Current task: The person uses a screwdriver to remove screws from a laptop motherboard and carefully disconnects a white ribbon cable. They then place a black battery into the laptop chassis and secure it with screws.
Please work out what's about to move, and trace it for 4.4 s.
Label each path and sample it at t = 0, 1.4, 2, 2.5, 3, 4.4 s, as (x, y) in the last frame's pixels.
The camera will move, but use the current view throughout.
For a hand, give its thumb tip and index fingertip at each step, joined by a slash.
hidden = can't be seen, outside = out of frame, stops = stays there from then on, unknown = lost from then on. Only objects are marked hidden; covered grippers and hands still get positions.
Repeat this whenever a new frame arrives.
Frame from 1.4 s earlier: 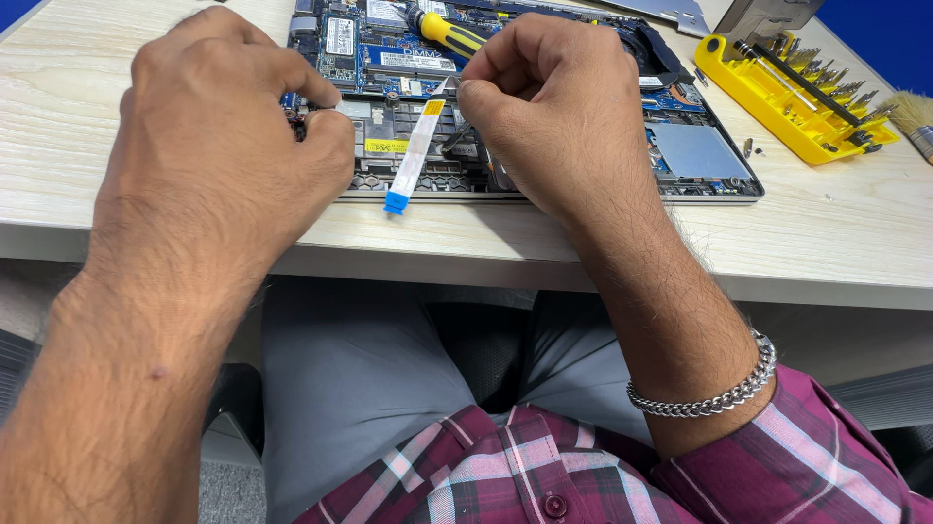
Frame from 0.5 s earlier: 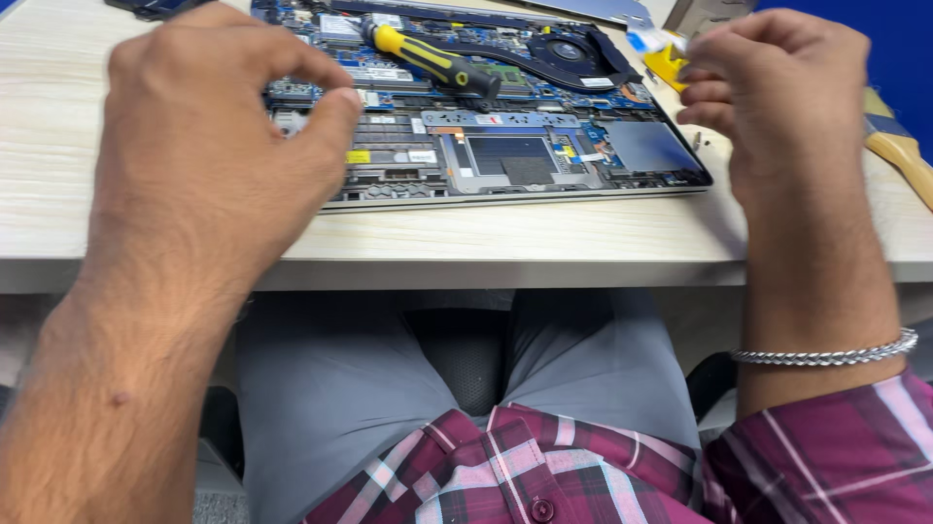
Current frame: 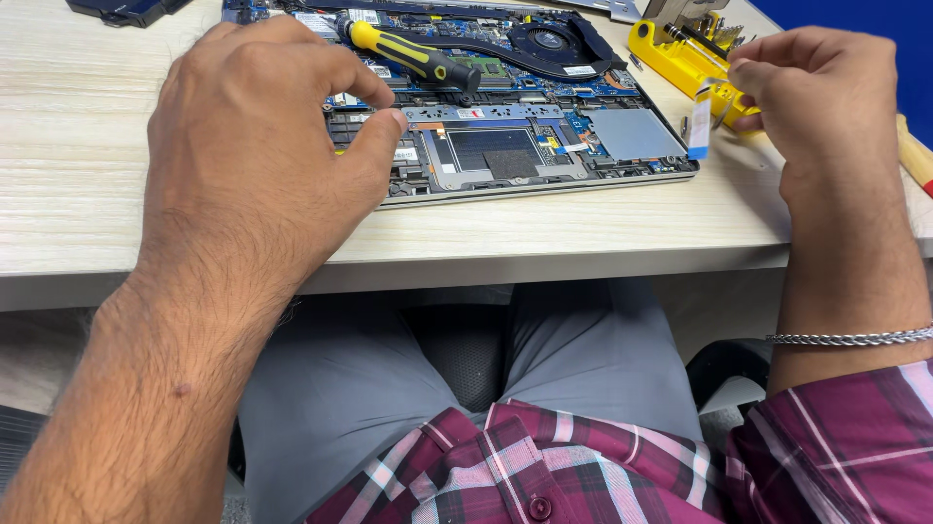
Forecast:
white ribbon cable with blue tip: (701, 119) (674, 120) (674, 120) (674, 120) (674, 120) hidden
yellow and black screwdriver: (413, 55) (413, 55) (413, 55) (376, 39) (585, 2) hidden
black laptop battery: (128, 9) (128, 9) outside outside outside (493, 71)
left hand: (383, 117)/(367, 111) (386, 93)/(368, 81) (182, 12)/outside outside outside (390, 170)/(341, 24)

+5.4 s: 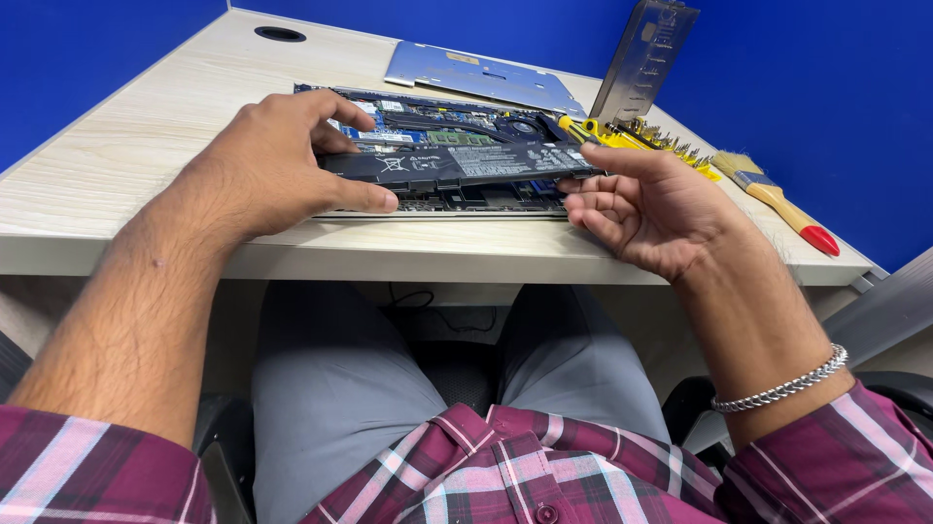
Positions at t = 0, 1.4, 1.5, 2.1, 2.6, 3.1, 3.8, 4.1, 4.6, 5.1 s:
left hand: (390, 210)/(358, 123) (367, 197)/(352, 133) (367, 195)/(354, 132) (358, 193)/(354, 141) (345, 183)/(342, 129) (350, 194)/(340, 148) (361, 183)/(354, 147) (355, 184)/(350, 147) (340, 185)/(338, 150) (381, 207)/(359, 169)
right hand: (591, 149)/(574, 176) (597, 187)/(596, 159) (601, 182)/(599, 155) (610, 198)/(598, 160) (610, 201)/(584, 162) (614, 206)/(582, 164) (615, 197)/(591, 162) (616, 199)/(586, 166) (615, 200)/(582, 169) (576, 191)/(572, 171)

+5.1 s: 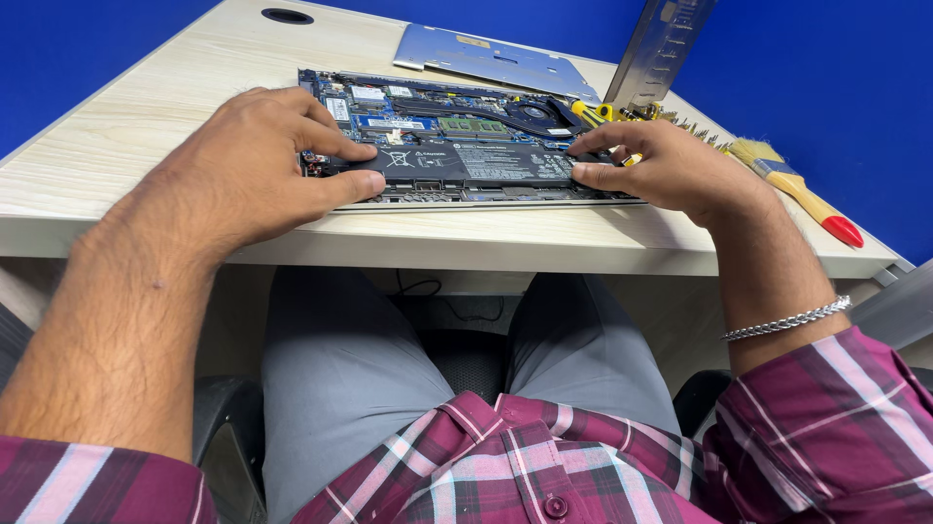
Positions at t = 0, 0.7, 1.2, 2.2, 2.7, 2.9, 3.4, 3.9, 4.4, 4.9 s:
black laptop battery: (466, 163) (460, 163) (457, 167) (409, 183) (426, 186) (433, 181) (433, 181) (436, 193) (441, 194) (434, 200)
left hand: (374, 194)/(352, 154) (384, 196)/(342, 154) (435, 188)/(392, 177) (354, 179)/(351, 167) (312, 166)/(353, 157) (292, 170)/(347, 141) (329, 159)/(334, 140) (332, 168)/(326, 144) (333, 173)/(324, 145) (341, 166)/(339, 157)
right hand: (578, 176)/(574, 155) (572, 172)/(585, 165) (519, 178)/(538, 184) (367, 229)/(401, 231) (426, 168)/(430, 168) (460, 161)/(454, 149) (435, 156)/(441, 144) (388, 158)/(395, 141) (397, 159)/(395, 148) (399, 155)/(389, 148)

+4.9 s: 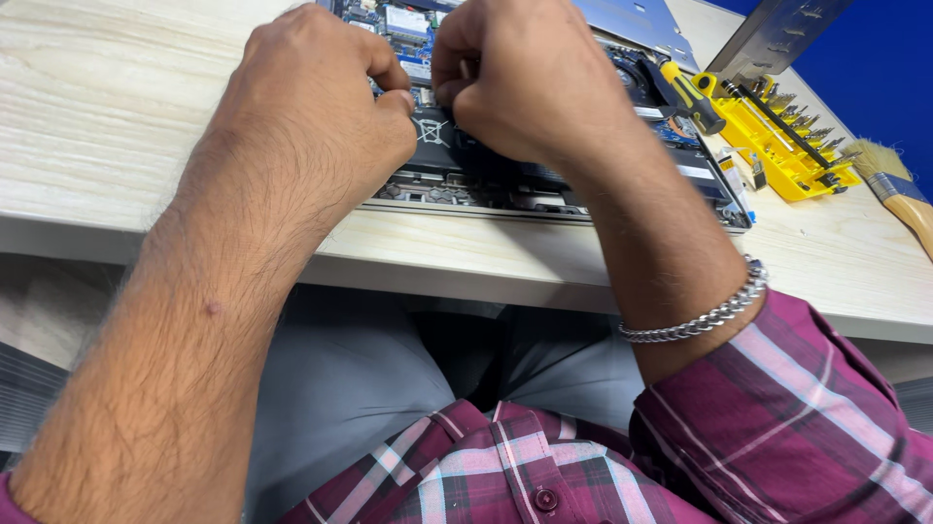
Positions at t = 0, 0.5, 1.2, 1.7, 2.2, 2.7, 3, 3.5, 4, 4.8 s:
black laptop battery: (503, 160) (496, 151) (481, 148) (476, 149) (484, 152) (491, 155) (512, 150) stops
left hand: (399, 104)/(395, 91) (385, 58)/(371, 43) (429, 97)/(368, 42) (426, 97)/(364, 57) (428, 87)/(360, 52) (436, 95)/(376, 38) (441, 101)/(383, 48) (373, 83)/(372, 60) (421, 96)/(408, 77) (651, 170)/(627, 164)
right hand: (467, 97)/(456, 87) (505, 117)/(510, 102) (502, 133)/(506, 129) (501, 128)/(505, 123) (500, 130)/(507, 127) (507, 132)/(514, 128) (553, 140)/(562, 125) (645, 165)/(656, 145) (727, 160)/(736, 151) (701, 112)/(722, 97)

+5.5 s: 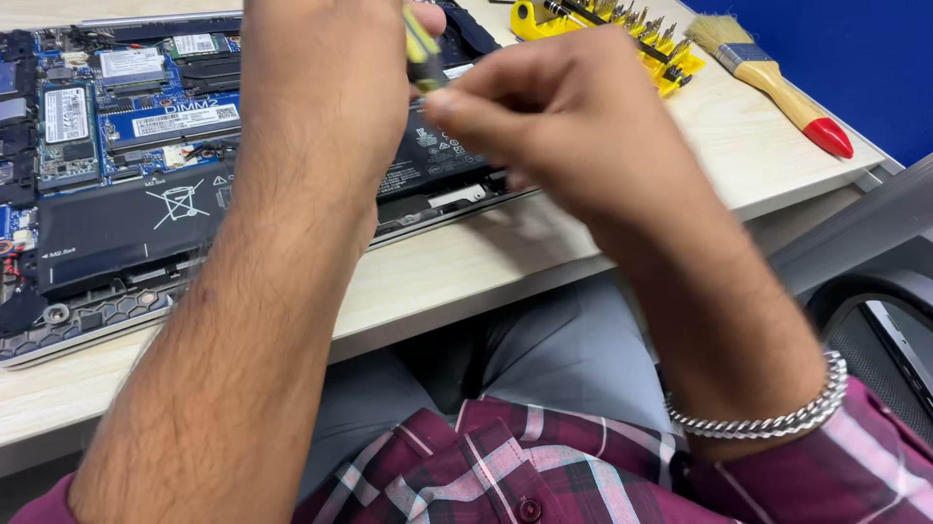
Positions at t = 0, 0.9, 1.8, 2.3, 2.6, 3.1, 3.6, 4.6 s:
yellow and black screwdriver: (421, 51) (380, 65) (410, 99) (426, 90) (420, 86) (419, 97) (420, 98) (522, 120)
metal screwdriver bit: hidden hidden hidden (507, 42) (506, 43) (505, 60) (496, 62) hidden
left hand: outside/(412, 20) (415, 71)/(387, 106) (436, 111)/(398, 115) (454, 104)/(425, 104) (451, 97)/(424, 101) (451, 107)/(425, 101) (449, 109)/(427, 100) (534, 157)/(514, 112)
right hand: (461, 113)/(465, 115) (603, 19)/(601, 35) (631, 123)/(629, 104) (533, 28)/(529, 27) (529, 27)/(514, 37) (526, 62)/(524, 59) (512, 41)/(503, 57) (517, 133)/(523, 109)

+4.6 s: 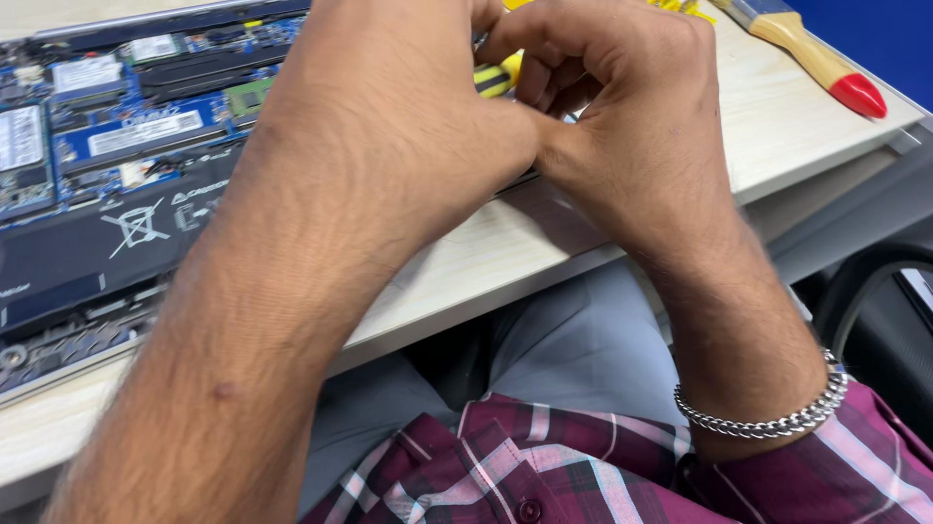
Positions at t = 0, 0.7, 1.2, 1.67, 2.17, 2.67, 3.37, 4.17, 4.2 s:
yellow and black screwdriver: (496, 77) (636, 49) (714, 33) hidden hidden hidden hidden outside outside
tiny screw: hidden hidden hidden hidden hidden hidden (336, 27) (239, 54) (239, 54)
left hand: (517, 121)/(493, 66) (606, 122)/(561, 121) (605, 126)/(551, 135) (570, 87)/(527, 94) outside/(415, 26) outside/(334, 14) (380, 35)/(344, 63) (296, 67)/(264, 70) (295, 67)/(262, 72)
right hand: (497, 92)/(503, 62) outside/(755, 1) (740, 1)/(736, 15) (848, 7)/(779, 33) outside/(673, 73) outside/(589, 34) outside/(566, 10) outside/(432, 3) outside/(430, 3)

